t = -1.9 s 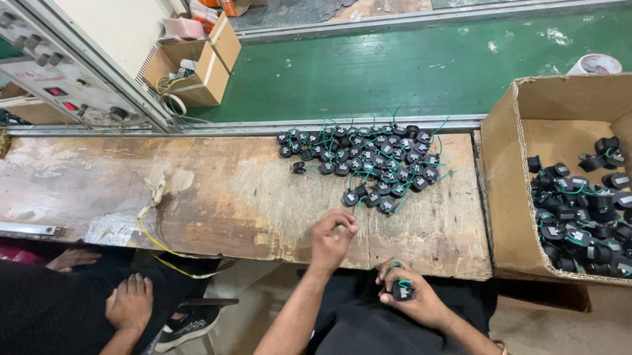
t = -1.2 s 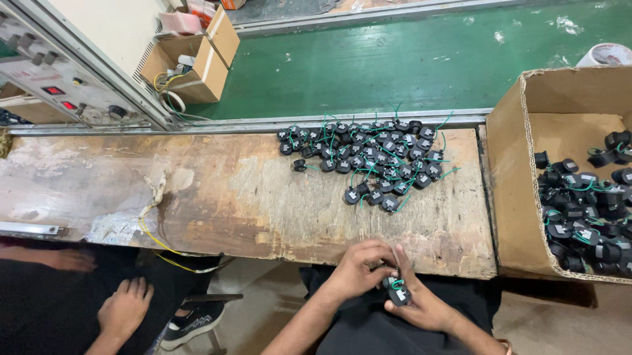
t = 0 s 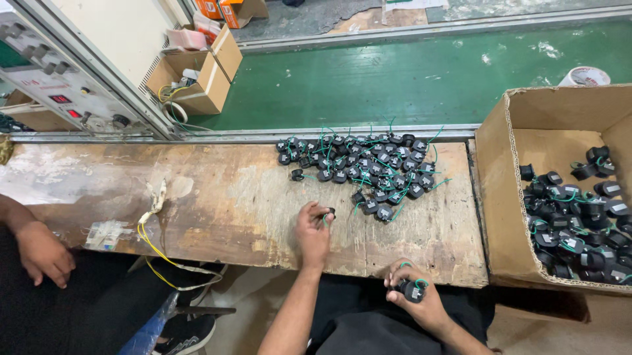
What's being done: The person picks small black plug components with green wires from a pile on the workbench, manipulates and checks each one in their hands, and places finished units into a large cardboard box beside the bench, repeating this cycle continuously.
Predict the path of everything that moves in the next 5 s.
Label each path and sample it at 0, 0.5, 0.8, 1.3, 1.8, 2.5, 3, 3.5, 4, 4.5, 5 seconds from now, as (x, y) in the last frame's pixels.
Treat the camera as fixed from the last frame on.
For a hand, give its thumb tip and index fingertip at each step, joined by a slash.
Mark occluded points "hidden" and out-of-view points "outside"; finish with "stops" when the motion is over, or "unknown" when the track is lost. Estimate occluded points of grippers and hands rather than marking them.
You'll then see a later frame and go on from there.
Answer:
bunch of black plugs with green wires: (412, 290) (405, 291) (402, 287) (411, 288) (597, 210) hidden hidden hidden hidden hidden hidden
black plug with green wire: (328, 213) (387, 286) (385, 279) (392, 279) hidden hidden hidden hidden hidden hidden hidden
black plug with green wire: (357, 198) (357, 198) (357, 198) (357, 198) (357, 198) (351, 212) (388, 273) (388, 274) (391, 279) (385, 285) (385, 287)
left hand: (334, 215)/(324, 203) (389, 271)/(393, 265) (384, 278)/(374, 270) (332, 224)/(329, 223) (344, 212)/(334, 188) (353, 207)/(351, 195) (385, 256)/(396, 250) (387, 268)/(382, 263) (337, 222)/(329, 207) (312, 147)/(287, 128) (325, 177)/(315, 155)
right hand: (386, 295)/(392, 283) (378, 297)/(381, 276) (377, 293)/(381, 272) (387, 291)/(388, 268) (567, 217)/(588, 194) (422, 273)/(422, 255) (379, 283)/(379, 257) (378, 281)/(379, 259) (379, 285)/(379, 269) (375, 295)/(373, 278) (377, 298)/(375, 283)

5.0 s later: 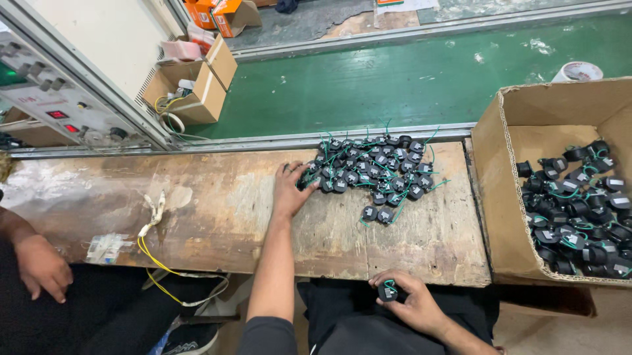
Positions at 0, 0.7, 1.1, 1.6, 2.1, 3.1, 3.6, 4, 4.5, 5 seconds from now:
black plug with green wire: hidden (316, 226) (302, 234) (396, 282) (395, 281) (394, 293) (399, 278) hidden hidden hidden
black plug with green wire: hidden (307, 211) (306, 210) (306, 210) (306, 210) (297, 225) (304, 233) (384, 291) (389, 287) (401, 285)
left hand: (323, 182)/(312, 161) (325, 234)/(318, 211) (304, 231)/(302, 225) (393, 267)/(396, 260) (397, 273)/(383, 269) (301, 226)/(290, 215) (308, 234)/(304, 229) (384, 278)/(388, 271) (390, 278)/(379, 273) (322, 213)/(316, 197)
right hand: (380, 302)/(377, 287) (383, 296)/(381, 281) (386, 289)/(384, 268) (385, 291)/(388, 277) (383, 291)/(387, 273) (380, 298)/(377, 295) (382, 286)/(383, 268) (370, 300)/(371, 283) (375, 299)/(380, 282) (383, 298)/(388, 286)

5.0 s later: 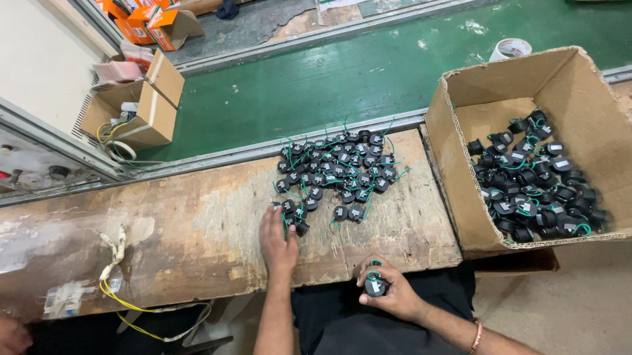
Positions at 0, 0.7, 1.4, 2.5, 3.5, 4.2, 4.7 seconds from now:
black plug with green wire: (375, 286) (393, 289) (381, 293) (393, 274) (381, 284) (388, 283) (528, 248)
black plug with green wire: (276, 207) (269, 227) (362, 282) (377, 263) (370, 267) (379, 272) (517, 223)
black plug with green wire: (290, 220) (290, 220) (290, 220) (290, 220) (359, 284) (366, 284) (493, 207)
left hand: (289, 225)/(280, 210) (252, 228)/(251, 220) (346, 267)/(349, 264) (290, 252)/(279, 245) (340, 278)/(336, 274) (355, 279)/(341, 278) (293, 240)/(276, 222)
right hand: (360, 302)/(364, 288) (371, 302)/(380, 290) (361, 303)/(354, 276) (374, 281)/(369, 260) (368, 291)/(359, 260) (366, 293)/(362, 271) (478, 225)/(497, 214)

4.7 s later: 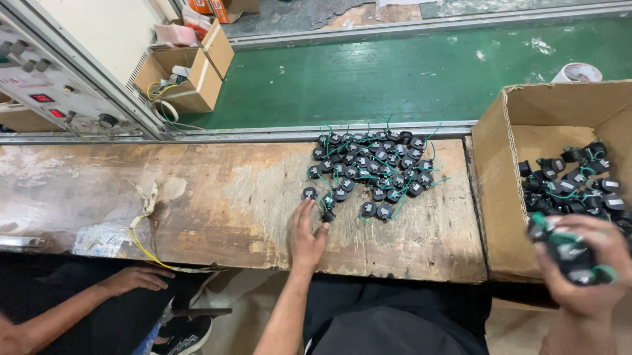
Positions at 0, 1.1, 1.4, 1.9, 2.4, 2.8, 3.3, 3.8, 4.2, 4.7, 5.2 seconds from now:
black plug with green wire: (328, 216) (386, 280) (383, 276) (386, 283) (391, 281) hidden hidden hidden hidden hidden hidden
black plug with green wire: (309, 194) (309, 194) (309, 194) (309, 194) (304, 214) (383, 287) (381, 287) (393, 280) (393, 284) (390, 270) hidden
black plug with green wire: (328, 201) (328, 201) (328, 201) (328, 201) (328, 201) (328, 201) (328, 201) (328, 201) (320, 219) (334, 260) (385, 279)
left hand: (325, 224)/(311, 203) (380, 265)/(385, 260) (380, 271)/(367, 266) (299, 205)/(284, 186) (301, 215)/(304, 208) (381, 271)/(386, 263) (384, 278)/(375, 271) (329, 210)/(317, 198) (324, 222)/(323, 209) (332, 250)/(331, 244) (372, 281)/(371, 275)
right hand: (532, 242)/(557, 234) (375, 290)/(372, 282) (374, 288)/(375, 274) (376, 292)/(372, 272) (379, 292)/(375, 260) (371, 298)/(370, 281) (376, 296)/(380, 282) (379, 289)/(378, 268) (381, 288)/(373, 283) (376, 287)/(377, 254) (370, 293)/(370, 270)

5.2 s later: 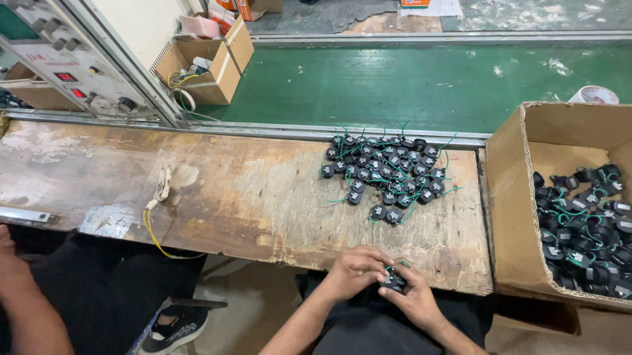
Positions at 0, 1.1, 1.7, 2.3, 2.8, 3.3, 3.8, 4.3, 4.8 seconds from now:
black plug with green wire: (392, 281) (408, 289) (423, 274) (426, 277) (414, 286) (425, 277) (423, 281) (427, 288) (500, 299)
black plug with green wire: (354, 197) (370, 205) (382, 258) (405, 271) (394, 280) (409, 263) (409, 267) (413, 276) (483, 282)
black plug with green wire: (327, 171) (327, 171) (327, 171) (327, 171) (327, 171) (335, 189) (391, 277) (392, 286) (456, 272)
left hand: (384, 279)/(384, 273) (360, 208)/(355, 197) (379, 246)/(372, 225) (394, 268)/(399, 262) (377, 229)/(370, 227) (340, 187)/(337, 178) (393, 260)/(397, 253) (396, 279)/(383, 268) (358, 219)/(350, 202)
right hand: (379, 292)/(380, 270) (382, 297)/(398, 291) (405, 277)/(400, 249) (402, 274)/(399, 258) (392, 292)/(392, 270) (409, 279)/(404, 253) (403, 280)/(402, 256) (406, 289)/(405, 266) (464, 283)/(471, 266)

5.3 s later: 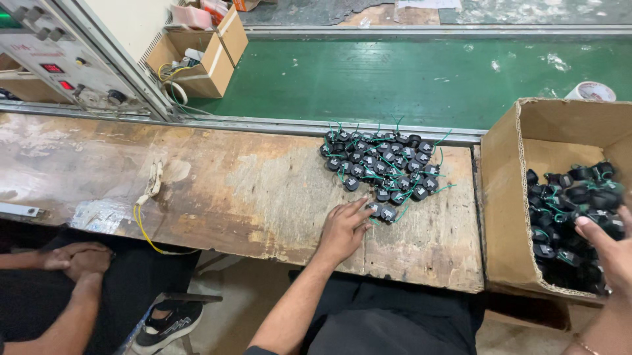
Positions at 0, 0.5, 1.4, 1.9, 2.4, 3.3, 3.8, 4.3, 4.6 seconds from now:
black plug with green wire: (373, 209) (366, 233) (391, 285) (394, 294) (397, 297) hidden hidden hidden hidden
black plug with green wire: (333, 164) (333, 164) (333, 164) (330, 168) (326, 192) (388, 281) (389, 280) (400, 271) hidden
black plug with green wire: hidden hidden (344, 173) (344, 173) (344, 173) (344, 173) (343, 175) (352, 231) (395, 277)
left hand: (368, 226)/(370, 209) (362, 230)/(364, 224) (343, 204)/(338, 199) (337, 188)/(327, 170) (340, 189)/(333, 179) (392, 274)/(380, 265) (337, 187)/(340, 169) (355, 216)/(357, 210) (395, 261)/(401, 253)
right hand: (586, 218)/(609, 209) (430, 270)/(440, 234) (379, 293)/(385, 275) (382, 297)/(375, 276) (384, 301)/(380, 278) (377, 286)/(383, 271) (378, 290)/(377, 264) (387, 283)/(387, 255) (388, 285)/(386, 258)

